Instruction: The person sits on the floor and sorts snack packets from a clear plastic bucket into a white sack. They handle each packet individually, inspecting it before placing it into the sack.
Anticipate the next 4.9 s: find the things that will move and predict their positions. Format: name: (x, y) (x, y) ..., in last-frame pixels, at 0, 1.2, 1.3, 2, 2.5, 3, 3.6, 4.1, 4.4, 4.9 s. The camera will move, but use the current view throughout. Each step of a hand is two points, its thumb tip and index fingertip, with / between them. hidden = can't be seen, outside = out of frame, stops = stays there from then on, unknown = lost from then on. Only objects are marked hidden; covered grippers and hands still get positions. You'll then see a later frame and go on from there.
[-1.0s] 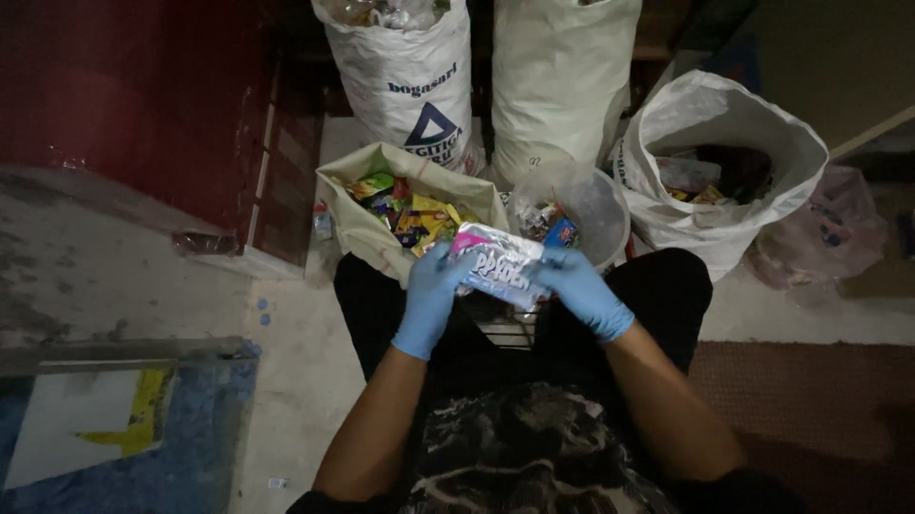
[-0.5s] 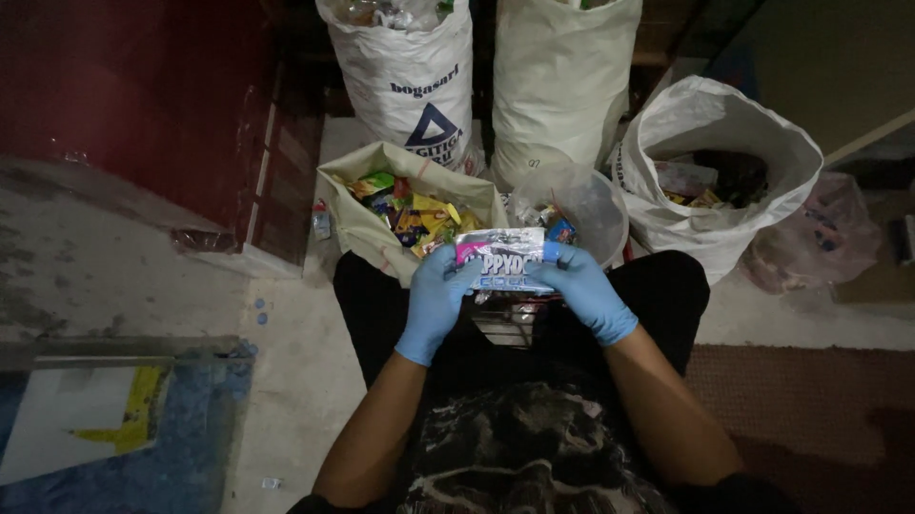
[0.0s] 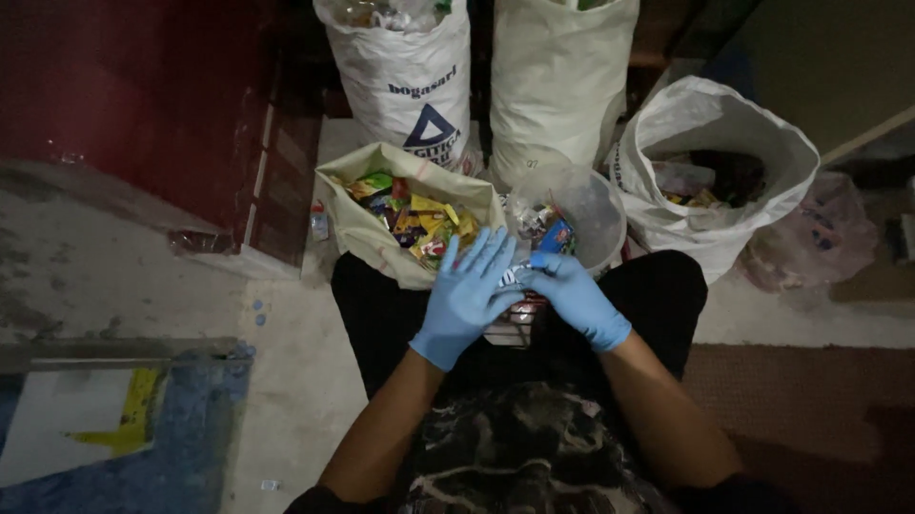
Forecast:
silver, blue and pink Happydent packet: (512, 276) (489, 288) (489, 287) (492, 286) (495, 282) (500, 292) (447, 234) (458, 238) stops
left hand: (524, 294)/(516, 242) (492, 270)/(498, 254) (496, 278)/(504, 259) (498, 272)/(499, 258) (498, 290)/(506, 281) (507, 297)/(504, 273) (444, 247)/(441, 240) (443, 241)/(441, 245) (439, 263)/(437, 274) (445, 239)/(436, 204)
right hand: (512, 278)/(508, 271) (496, 290)/(474, 259) (496, 302)/(474, 255) (492, 287)/(491, 254) (503, 288)/(494, 251) (498, 301)/(491, 276) (549, 247)/(544, 240) (562, 216)/(558, 228) (543, 259)/(528, 248) (538, 244)/(547, 246)

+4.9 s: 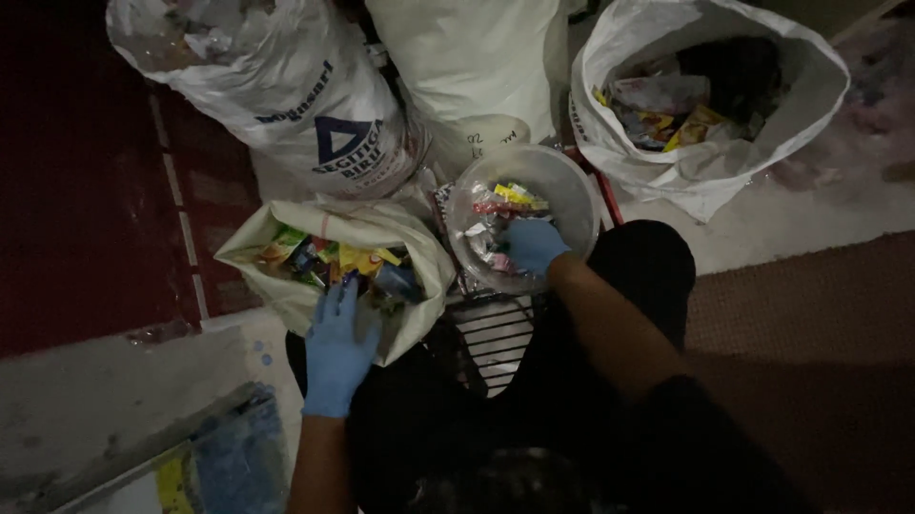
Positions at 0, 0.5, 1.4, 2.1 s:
blue and red snack packet: (527, 233) (538, 235) (478, 329) (466, 375)
left hand: (373, 324)/(352, 280) (443, 357)/(409, 306) (489, 358)/(486, 347) (463, 367)/(469, 356)
right hand: (500, 253)/(512, 250) (559, 221)/(553, 231) (480, 342)/(479, 330) (448, 397)/(423, 385)

